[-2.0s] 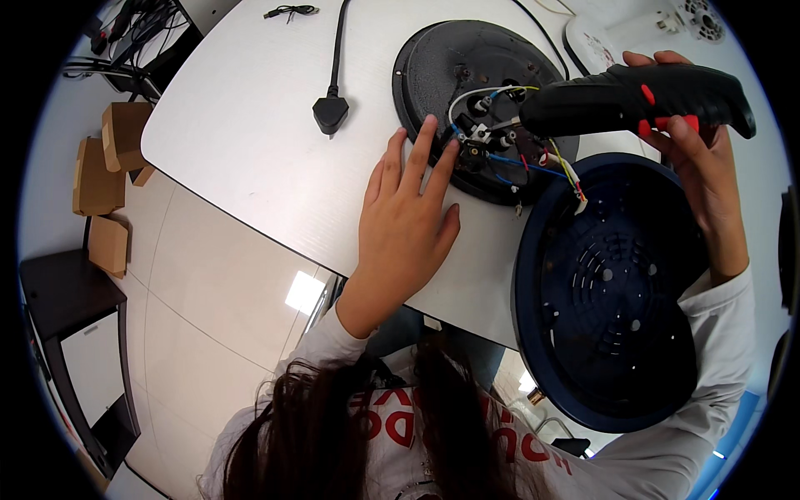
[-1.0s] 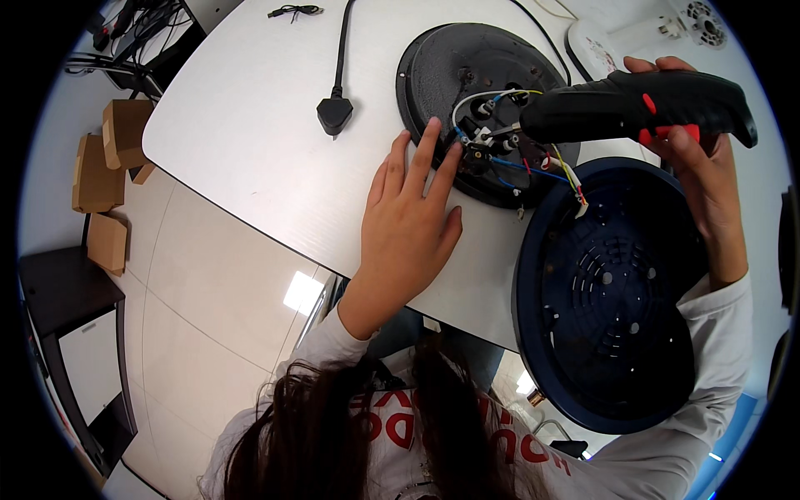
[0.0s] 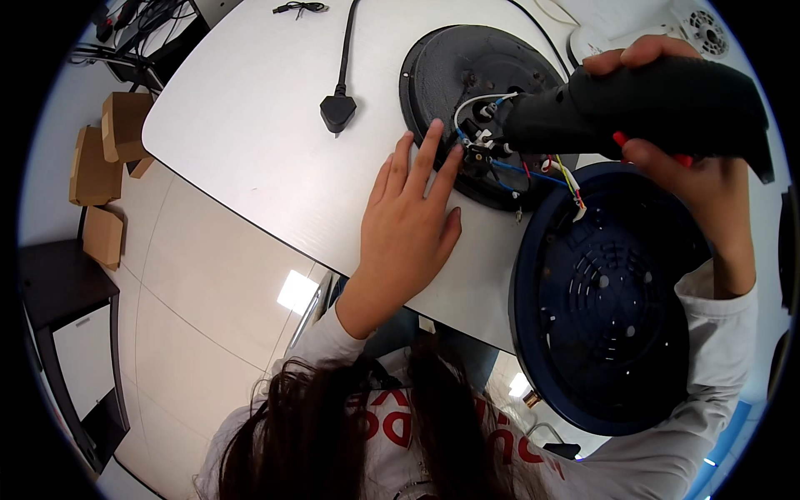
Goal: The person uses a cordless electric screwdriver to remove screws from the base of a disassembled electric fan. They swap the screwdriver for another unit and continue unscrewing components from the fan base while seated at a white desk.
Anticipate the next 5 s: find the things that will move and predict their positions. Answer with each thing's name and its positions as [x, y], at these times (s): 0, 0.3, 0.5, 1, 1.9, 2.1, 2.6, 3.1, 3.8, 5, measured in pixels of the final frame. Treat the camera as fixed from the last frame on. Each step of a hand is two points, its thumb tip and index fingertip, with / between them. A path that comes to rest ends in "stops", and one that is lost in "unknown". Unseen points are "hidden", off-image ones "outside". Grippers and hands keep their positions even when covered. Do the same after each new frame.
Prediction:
black and red cordless screwdriver: [638, 110] [636, 102] [637, 101] [633, 98] [631, 89] [630, 88] [627, 82] [629, 75] [628, 87] [664, 152]
metal screwdriver bit: hidden hidden hidden hidden [496, 131] [496, 133] [498, 130] [503, 128] hidden [541, 179]
right hand: [631, 153]/[620, 54] [627, 144]/[621, 48] [627, 138]/[623, 48] [626, 125]/[625, 42] [624, 104]/[622, 37] [622, 98]/[622, 41] [621, 78]/[623, 37] [625, 62]/[627, 40] [646, 161]/[631, 37] [721, 142]/[691, 115]

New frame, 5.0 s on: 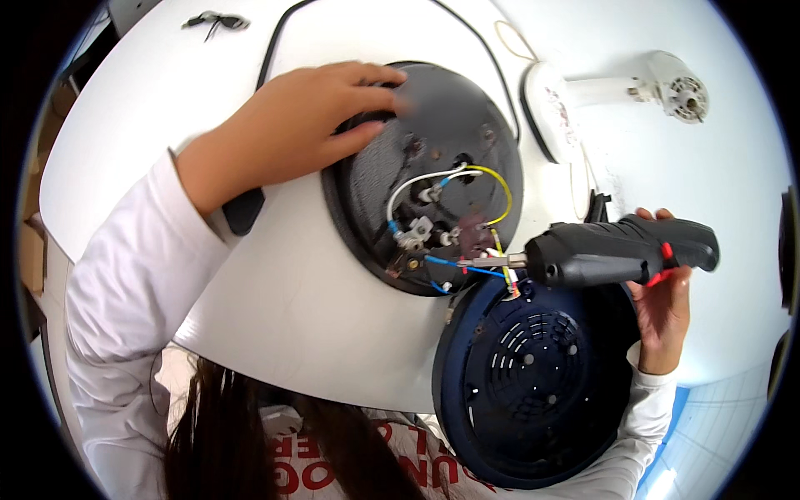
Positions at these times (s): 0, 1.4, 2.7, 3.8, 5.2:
black and red cordless screwdriver: [619, 251] hidden outside [452, 466] [403, 449]
metal screwdriver bit: [476, 262] hidden outside outside outside

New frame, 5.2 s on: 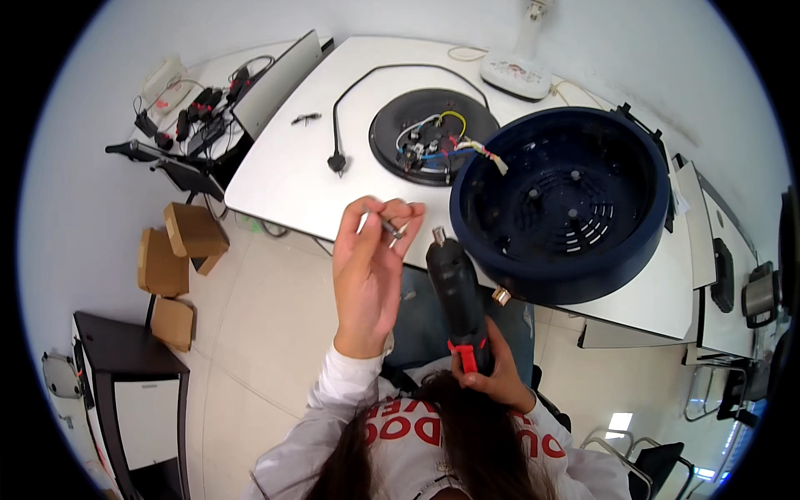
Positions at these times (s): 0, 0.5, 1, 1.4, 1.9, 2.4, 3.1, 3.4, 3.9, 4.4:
black and red cordless screwdriver: [459, 304] [633, 350] [639, 328] [657, 330] [653, 358] [670, 347] [385, 261] [272, 152] [282, 111] [291, 94]
left hand: [370, 215]/[381, 202] [395, 221]/[404, 208] [420, 221]/[423, 212] [487, 380]/[495, 373] [612, 234]/[608, 235] [614, 230]/[615, 213] [363, 374]/[355, 362] [380, 378]/[362, 365] [355, 363]/[344, 358] [305, 331]/[297, 333]
right hand: [456, 380]/[461, 324] [597, 388]/[606, 321] [636, 346]/[624, 307] [652, 346]/[643, 320] [649, 370]/[641, 351] [620, 356]/[613, 345] [403, 311]/[380, 279] [264, 172]/[267, 169] [265, 127]/[279, 122] [273, 103]/[288, 102]

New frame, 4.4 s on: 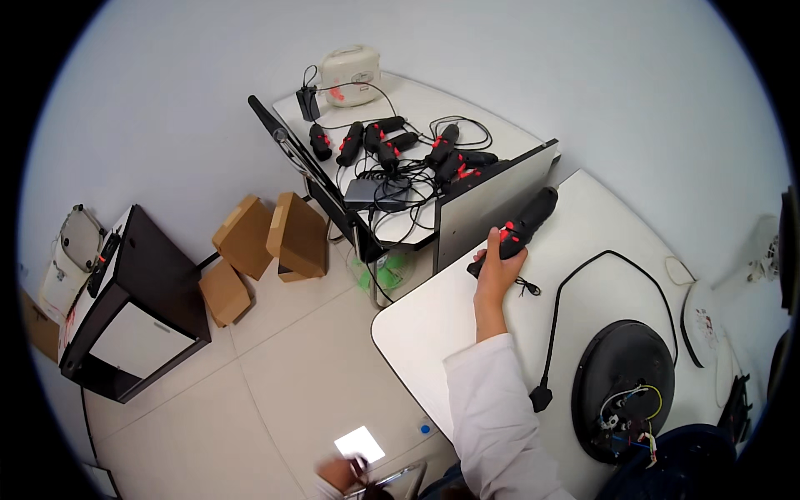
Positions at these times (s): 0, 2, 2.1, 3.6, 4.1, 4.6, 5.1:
black and red cordless screwdriver: [519, 230] [512, 179] [514, 177] [472, 142] [464, 144] stops
left hand: [367, 467]/[356, 458] [426, 149]/[419, 140] [428, 150]/[421, 141] [431, 149]/[430, 147] [428, 148]/[425, 146] [428, 149]/[423, 150] [425, 149]/[422, 152]
right hand: [494, 228]/[506, 234] [517, 185]/[503, 179] [520, 180]/[505, 174] [461, 129]/[464, 136] [454, 130]/[453, 142] [453, 130]/[453, 140] [449, 135]/[447, 142]

